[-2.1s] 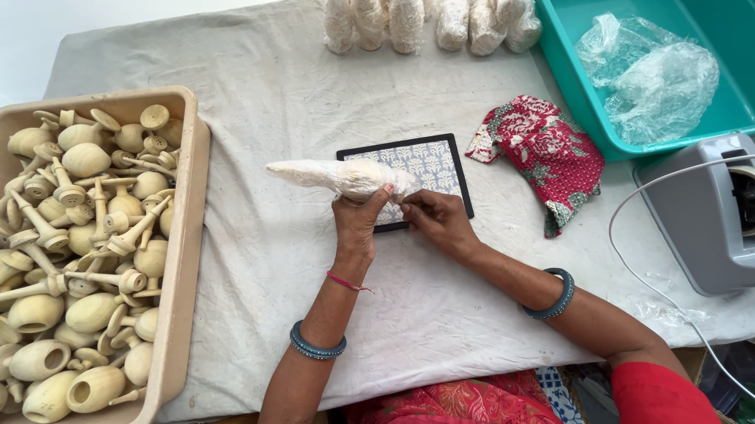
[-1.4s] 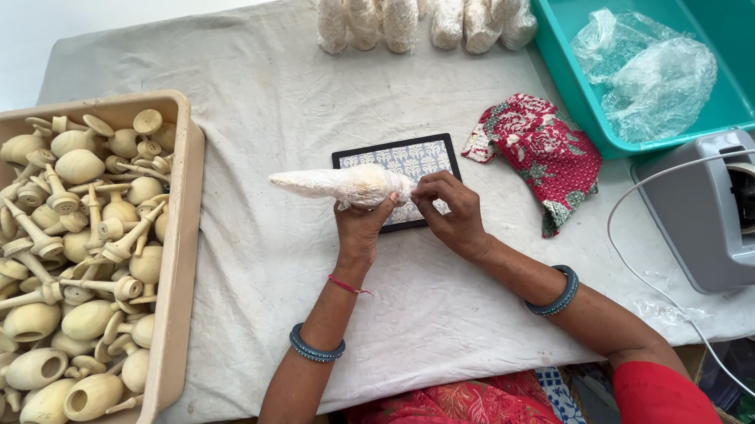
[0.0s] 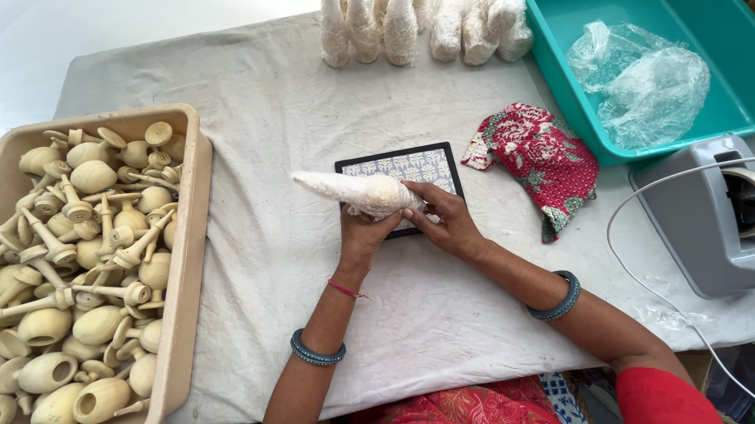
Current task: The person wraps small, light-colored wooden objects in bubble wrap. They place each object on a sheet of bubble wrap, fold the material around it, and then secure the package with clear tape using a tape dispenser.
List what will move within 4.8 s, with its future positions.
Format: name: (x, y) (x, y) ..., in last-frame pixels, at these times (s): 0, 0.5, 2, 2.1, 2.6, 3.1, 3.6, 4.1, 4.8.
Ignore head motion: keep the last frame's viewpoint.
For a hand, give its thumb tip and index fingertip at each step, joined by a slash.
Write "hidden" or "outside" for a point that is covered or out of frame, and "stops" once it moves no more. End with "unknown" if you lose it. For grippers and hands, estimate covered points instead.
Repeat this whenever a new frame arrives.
turned wooden vase-shaped piece with long spire: (368, 193) (377, 187) (377, 186) (376, 186) (370, 182) (342, 175) (375, 183) (391, 185) (394, 190)
sheet of clear bubble wrap: (361, 192) (369, 185) (370, 181) (369, 180) (365, 177) (332, 170) (370, 176) (389, 179) (394, 185)
left hand: (403, 211)/(389, 187) (402, 216)/(380, 169) (407, 224)/(387, 173) (408, 220)/(389, 177) (405, 208)/(375, 180) (377, 193)/(354, 173) (405, 206)/(375, 180) (407, 211)/(384, 180) (397, 214)/(380, 179)
right hand: (406, 211)/(401, 181) (410, 207)/(410, 182) (413, 207)/(397, 210) (412, 208)/(396, 209) (407, 210)/(400, 191) (394, 226)/(400, 181) (410, 215)/(405, 197) (405, 211)/(408, 183) (408, 207)/(413, 200)

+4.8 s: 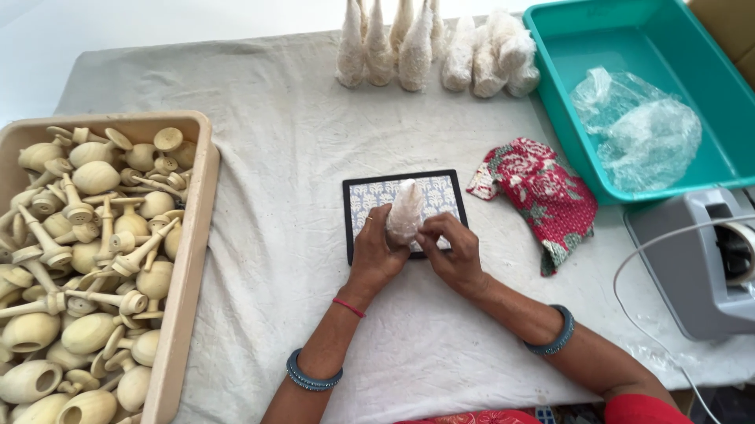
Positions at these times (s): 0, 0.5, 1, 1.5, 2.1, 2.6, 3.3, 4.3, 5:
turned wooden vase-shaped piece with long spire: (405, 217) (405, 222) (405, 223) (403, 219) (403, 216) (408, 214) (407, 217) (385, 207) (398, 212)
sheet of clear bubble wrap: (405, 212) (405, 216) (408, 216) (406, 210) (409, 205) (413, 204) (412, 206) (387, 199) (401, 201)
small strip of clear tape: hidden hidden hidden hidden hidden hidden (430, 214) (467, 192) (460, 216)
left hand: (404, 240)/(391, 205) (402, 255)/(403, 212) (406, 260)/(401, 201) (406, 250)/(399, 204) (406, 241)/(397, 196) (400, 245)/(395, 202) (412, 243)/(397, 200) (392, 232)/(384, 207) (408, 240)/(392, 205)
right hand: (417, 235)/(423, 228) (419, 226)/(417, 208) (419, 226)/(428, 225) (423, 218)/(428, 208) (426, 218)/(431, 214) (416, 217)/(420, 209) (434, 212)/(435, 214) (475, 195)/(478, 194) (463, 219)/(463, 213)

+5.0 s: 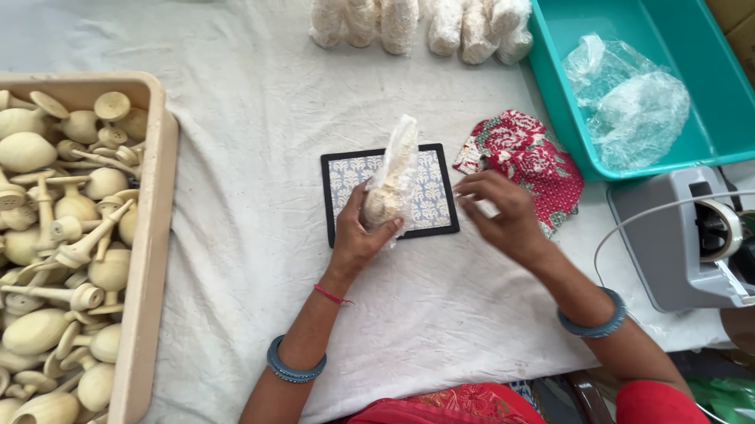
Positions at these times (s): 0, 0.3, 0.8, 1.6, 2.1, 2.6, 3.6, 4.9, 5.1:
turned wooden vase-shaped piece with long spire: (389, 188) (389, 196) (382, 185) (383, 163) (387, 161) (391, 172) (399, 173) (414, 183) (415, 182)
sheet of clear bubble wrap: (393, 177) (392, 185) (383, 165) (364, 157) (381, 174) (389, 188) (400, 200) stops
left hand: (400, 219)/(383, 181) (403, 222)/(376, 170) (395, 219)/(362, 164) (336, 161)/(347, 157) (385, 204)/(373, 169) (365, 218)/(372, 210) (397, 220)/(374, 166) (335, 173)/(334, 157) (316, 157)/(301, 141)
right hand: (459, 198)/(459, 191) (402, 182)/(397, 161) (445, 138)/(446, 131) (392, 204)/(386, 140) (408, 171)/(393, 163) (423, 158)/(414, 151) (418, 144)/(417, 142) (438, 202)/(456, 196) (427, 199)/(421, 169)

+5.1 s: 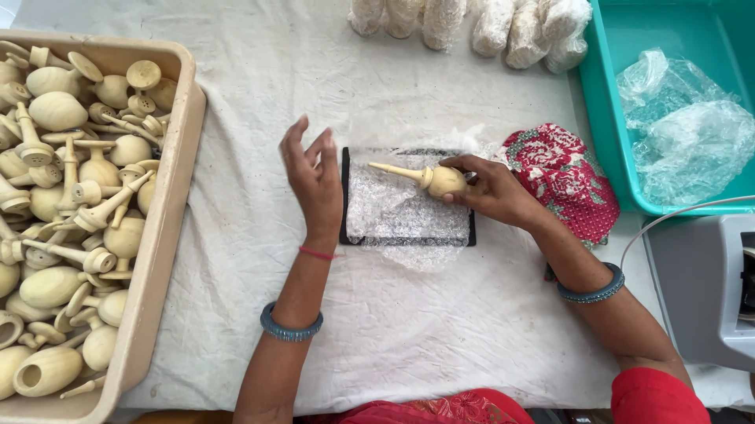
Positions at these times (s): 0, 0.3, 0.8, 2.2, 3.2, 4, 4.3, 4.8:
turned wooden vase-shaped piece with long spire: (434, 180) (435, 167) (439, 167) (421, 159) (405, 188) stops
sheet of clear bubble wrap: (413, 206) (413, 206) (413, 199) (402, 196) (411, 193) (414, 184) (403, 188) (414, 186)
left hand: (333, 144)/(319, 125) (403, 198)/(386, 168) (366, 181)/(366, 176) (410, 220)/(391, 177) (386, 229)/(396, 162) (412, 225)/(413, 177) stops
right hand: (444, 199)/(442, 166) (446, 179)/(444, 154) (448, 185)/(449, 154) (419, 182)/(437, 163) (395, 204)/(423, 194) (460, 152)/(472, 141) (440, 153)/(441, 156) (450, 171)/(439, 159)

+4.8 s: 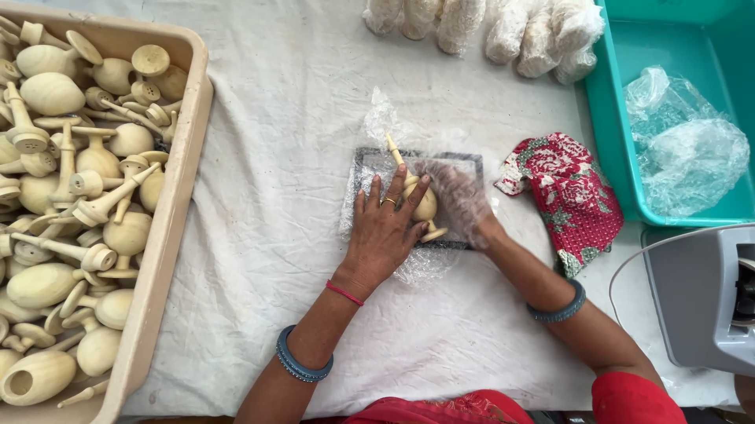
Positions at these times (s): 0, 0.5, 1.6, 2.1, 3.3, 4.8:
turned wooden vase-shaped piece with long spire: (416, 194) (418, 189) (419, 177) (420, 178) (421, 173) (423, 183)
sheet of clear bubble wrap: (419, 188) (401, 196) (407, 204) (408, 206) (421, 207) (411, 206)
left hand: (427, 226)/(428, 179) (373, 147)/(350, 119) (366, 144)/(371, 140) (379, 165)/(377, 117) (397, 183)/(401, 163) (383, 172)/(366, 155)
right hand: (457, 175)/(445, 163) (415, 208)/(421, 176) (444, 203)/(434, 182) (442, 202)/(435, 184) (425, 149)/(426, 148) (429, 210)/(439, 171)

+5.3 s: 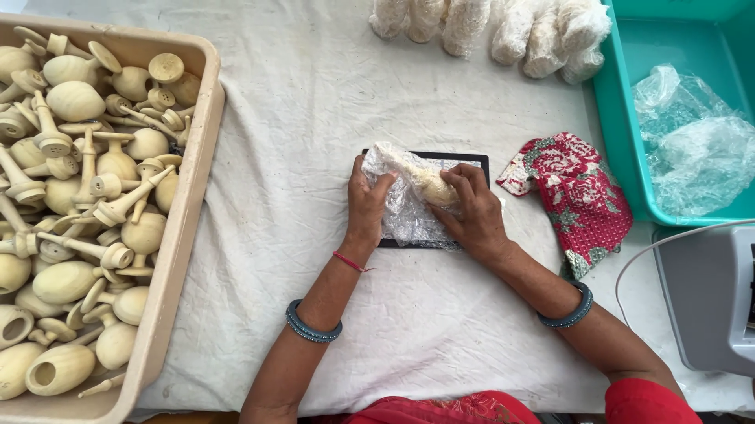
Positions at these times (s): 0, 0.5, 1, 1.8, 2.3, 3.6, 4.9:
turned wooden vase-shaped piece with long spire: (427, 181) (422, 171) (415, 171) (414, 169) (425, 172) (417, 169) (413, 169)
left hand: (396, 172)/(387, 156) (409, 180)/(391, 158) (387, 168)/(372, 167) (398, 173)/(395, 174) (423, 180)/(409, 163) (395, 186)/(396, 177) (391, 176)/(384, 175)
right hand: (431, 206)/(444, 172) (415, 185)/(425, 149) (410, 184)/(416, 140) (415, 184)/(410, 169) (414, 178)/(428, 150) (415, 172)/(426, 163) (407, 177)/(417, 164)

